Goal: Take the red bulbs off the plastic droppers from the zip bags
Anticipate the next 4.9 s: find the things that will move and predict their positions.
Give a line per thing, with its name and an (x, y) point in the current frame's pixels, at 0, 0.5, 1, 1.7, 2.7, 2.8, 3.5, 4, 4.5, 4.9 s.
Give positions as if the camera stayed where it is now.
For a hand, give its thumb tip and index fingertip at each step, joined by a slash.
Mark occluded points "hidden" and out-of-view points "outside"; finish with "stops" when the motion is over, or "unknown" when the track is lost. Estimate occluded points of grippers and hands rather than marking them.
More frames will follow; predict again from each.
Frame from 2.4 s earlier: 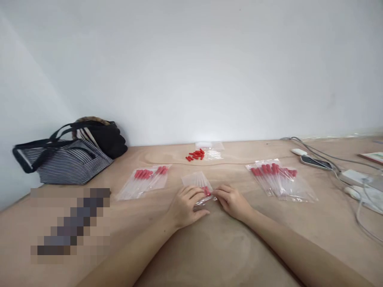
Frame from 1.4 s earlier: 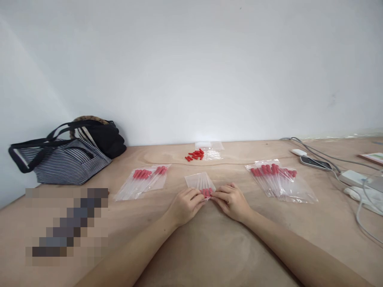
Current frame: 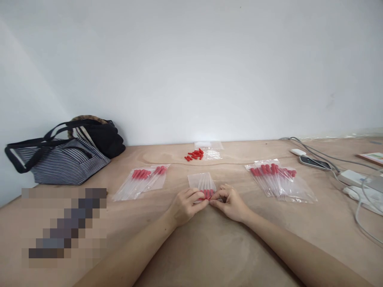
clear zip bag: (202, 185) (202, 184) (202, 183) (212, 185) (208, 194) stops
left hand: (205, 203)/(208, 204) (206, 203)/(208, 206) (208, 202)/(209, 207) (197, 197)/(200, 198) (193, 194)/(195, 191) (194, 195)/(196, 191) (198, 198)/(199, 194) (200, 205)/(200, 200) (195, 199)/(196, 200) (196, 200)/(196, 199)
right hand: (210, 200)/(211, 204) (209, 202)/(205, 203) (209, 198)/(209, 202) (205, 201)/(202, 203) (216, 208)/(211, 191) (216, 207)/(211, 192) (218, 200)/(214, 189) (218, 200)/(216, 191) (222, 193)/(219, 195) (223, 190)/(223, 195)

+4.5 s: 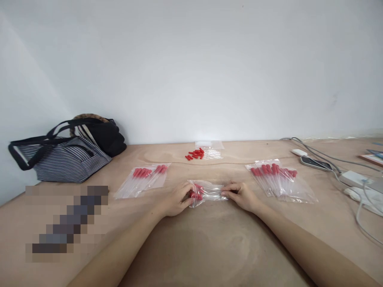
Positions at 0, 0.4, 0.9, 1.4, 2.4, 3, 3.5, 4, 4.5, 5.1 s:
clear zip bag: (208, 193) (210, 193) (221, 190) (220, 190) (215, 197) (215, 198) (216, 196) (217, 192) (216, 189) (216, 188)
bunch of three red-bulb droppers: (205, 192) (205, 194) (187, 191) (193, 189) (185, 180) stops
pair of red-bulb droppers: hidden hidden (222, 188) (222, 188) (214, 196) (213, 200) (209, 199) (205, 195) (178, 179) (177, 181)
left hand: (195, 198)/(196, 199) (196, 199)/(197, 198) (179, 185)/(182, 185) (197, 182)/(190, 177) (202, 196)/(201, 191) (205, 203)/(204, 197) (199, 202)/(205, 199) (197, 197)/(200, 195) (171, 163)/(170, 165) (182, 167)/(181, 166)
right hand: (222, 192)/(219, 195) (224, 189)/(223, 194) (238, 188)/(237, 191) (237, 188)/(235, 191) (231, 194)/(229, 198) (228, 197)/(228, 201) (232, 194)/(232, 197) stops

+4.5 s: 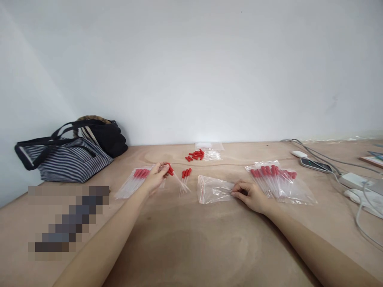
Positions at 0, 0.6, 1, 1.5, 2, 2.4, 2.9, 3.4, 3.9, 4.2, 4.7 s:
clear zip bag: (215, 190) (216, 189) (215, 189) (226, 171) (231, 163) stops
clear zip bag: (132, 183) (132, 183) (132, 183) (132, 183) (133, 182) (139, 177) (143, 174) (217, 204) (214, 196) (215, 194) (214, 190)
left hand: (171, 164)/(170, 166) (182, 168)/(181, 167) (184, 169)/(183, 170) (168, 178)/(166, 171) (155, 179)/(155, 180) (152, 183)/(146, 178) (136, 178)/(136, 178) (205, 192)/(209, 200) (212, 220)/(209, 212) (206, 205)/(207, 209) (210, 198)/(203, 190)
right hand: (233, 193)/(233, 196) (233, 193)/(233, 196) (233, 193)/(233, 196) (241, 177)/(240, 178) (237, 180)/(236, 173) (234, 187)/(231, 183) (232, 190)/(228, 189) (232, 204)/(219, 200) (225, 209)/(217, 200) (222, 215)/(216, 199) (218, 209)/(215, 197)

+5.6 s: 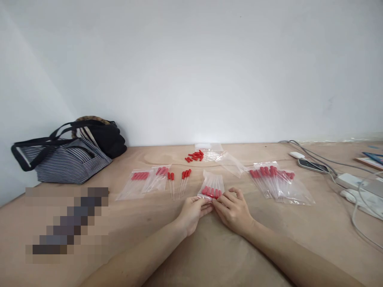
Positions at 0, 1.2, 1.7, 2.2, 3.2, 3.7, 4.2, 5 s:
clear zip bag: (212, 188) (210, 192) (212, 191) (211, 200) (216, 204) (218, 202) (218, 199) (218, 198)
small bunch of red-bulb droppers: hidden hidden hidden hidden (214, 203) (206, 201) (190, 183) (178, 181)
left hand: (215, 197)/(213, 201) (217, 207)/(211, 212) (203, 200)/(202, 199) (198, 196)/(198, 195) (207, 210)/(201, 209) (199, 203)/(198, 199) (183, 175)/(183, 173) (183, 168)/(182, 168)
right hand: (216, 203)/(213, 203) (220, 196)/(218, 200) (228, 197)/(218, 193) (228, 207)/(220, 197) (226, 210)/(225, 204) (232, 203)/(235, 205) stops

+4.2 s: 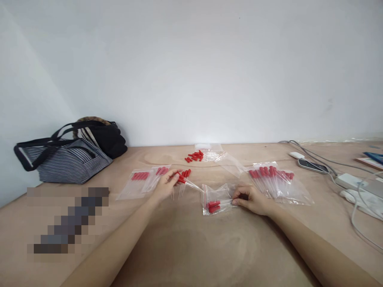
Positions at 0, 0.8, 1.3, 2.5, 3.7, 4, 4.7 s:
small bunch of red-bulb droppers: (190, 183) (178, 181) stops
small bunch of red-bulb droppers: (220, 205) (220, 205) (220, 205) (214, 203) (202, 198) (182, 188) (182, 180)
left hand: (182, 175)/(183, 173) (182, 169)/(182, 168) (181, 170)/(182, 171) (205, 208)/(210, 205) (192, 197)/(196, 195) (177, 176)/(175, 176) (185, 174)/(182, 173)

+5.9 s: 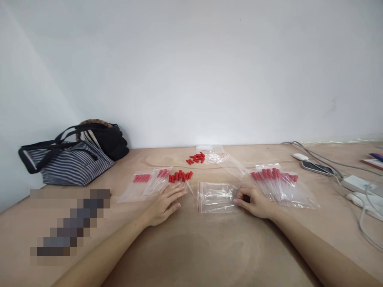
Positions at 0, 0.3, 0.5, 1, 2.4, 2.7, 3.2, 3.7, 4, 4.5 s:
clear zip bag: (218, 198) (218, 198) (219, 197) (231, 169) (244, 166) stops
clear zip bag of red-bulb droppers: (158, 181) (158, 181) (158, 181) (158, 181) (211, 208) (213, 227) (222, 247) (230, 221) (221, 217) (222, 209)
left hand: (180, 204)/(188, 194) (184, 200)/(190, 187) (181, 203)/(188, 192) (192, 198)/(194, 194) (204, 213)/(205, 217) (213, 219)/(210, 214) (212, 218)/(208, 224) (215, 211)/(209, 218) (215, 209)/(208, 215) (216, 207)/(206, 213)
right hand: (234, 199)/(241, 204) (231, 191)/(230, 180) (229, 193)/(228, 188) (246, 169)/(245, 172) (222, 195)/(220, 200) (218, 197)/(218, 201) (213, 206)/(213, 209) (219, 212)/(212, 198) (218, 206)/(214, 201) (212, 212)/(217, 219)

